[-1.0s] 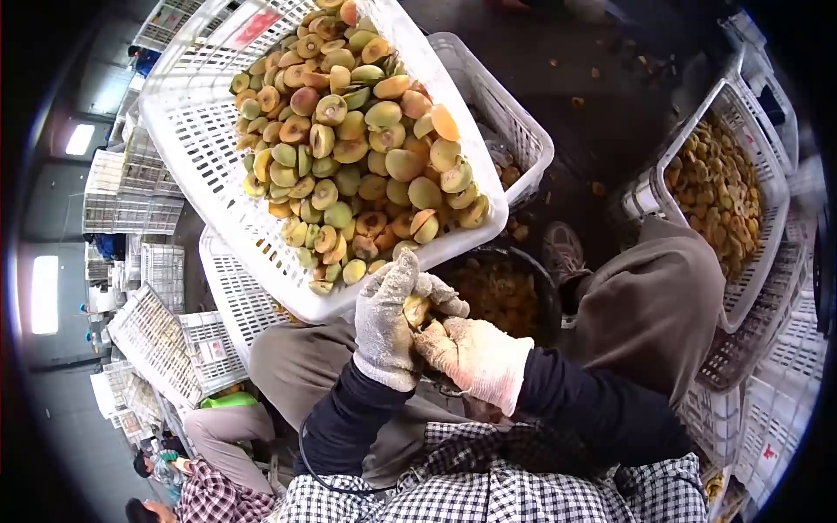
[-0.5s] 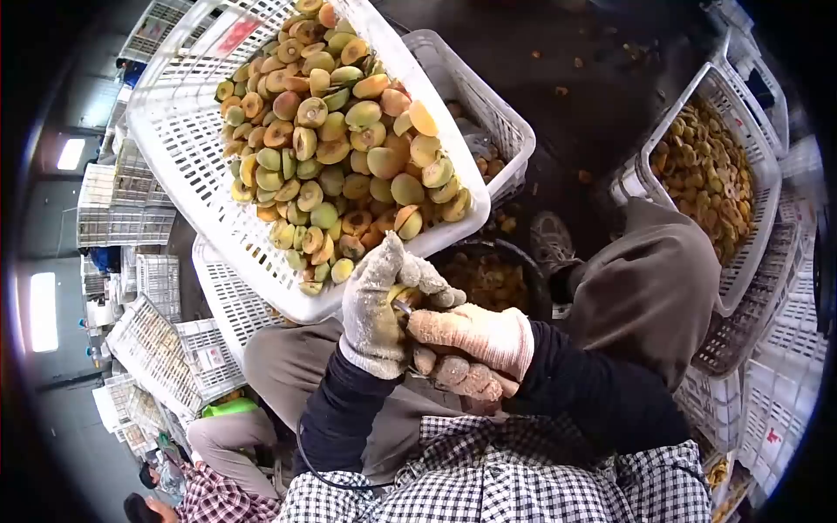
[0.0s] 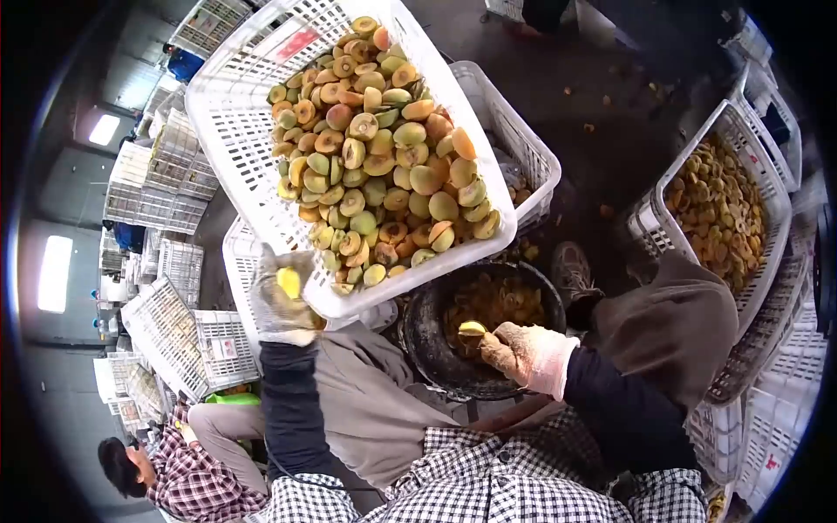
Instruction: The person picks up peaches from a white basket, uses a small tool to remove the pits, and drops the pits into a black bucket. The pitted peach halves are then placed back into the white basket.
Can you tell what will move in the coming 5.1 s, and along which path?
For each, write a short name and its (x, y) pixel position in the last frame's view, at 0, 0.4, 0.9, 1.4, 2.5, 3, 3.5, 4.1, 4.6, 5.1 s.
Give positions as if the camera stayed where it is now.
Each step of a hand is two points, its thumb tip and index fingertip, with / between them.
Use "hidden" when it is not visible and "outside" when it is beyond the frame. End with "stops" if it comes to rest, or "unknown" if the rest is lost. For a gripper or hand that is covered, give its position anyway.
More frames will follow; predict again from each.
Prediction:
small pitting tool with metal loop: (481, 336) (512, 317) (477, 283) (508, 253) (431, 292) (432, 303) (436, 306) (442, 305) (451, 335) (453, 305)
yellow peach half: hidden hidden (450, 205) (475, 242) (411, 283) (417, 288) (425, 290) (435, 289) (452, 287) (454, 282)
left hand: (265, 253)/(282, 263) (413, 173)/(400, 162) (418, 176)/(409, 170) (478, 246)/(478, 222) (370, 238)/(420, 255) (383, 237)/(428, 261) (394, 241)/(436, 267) (397, 241)/(440, 257) (449, 241)/(465, 270) (445, 229)/(458, 265)
right hand: (484, 347)/(498, 349) (526, 332)/(529, 328) (481, 299)/(490, 295) (500, 269)/(502, 279) (425, 306)/(447, 305) (415, 316)/(435, 316) (431, 317)/(436, 339) (438, 309)/(433, 341) (448, 311)/(458, 350) (463, 311)/(474, 350)

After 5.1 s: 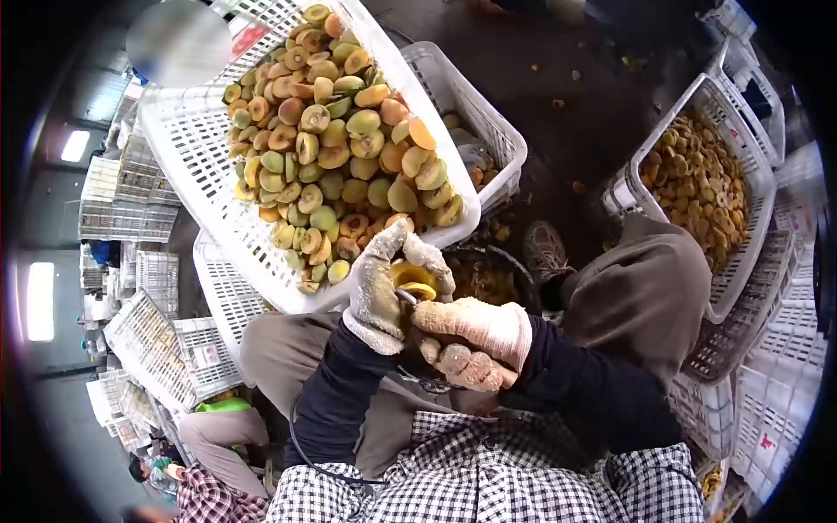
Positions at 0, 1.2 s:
small pitting tool with metal loop: (411, 305) (433, 278)
left hand: (398, 223)/(414, 261) (333, 89)/(303, 76)
right hand: (421, 310)/(437, 351) (431, 289)/(446, 290)

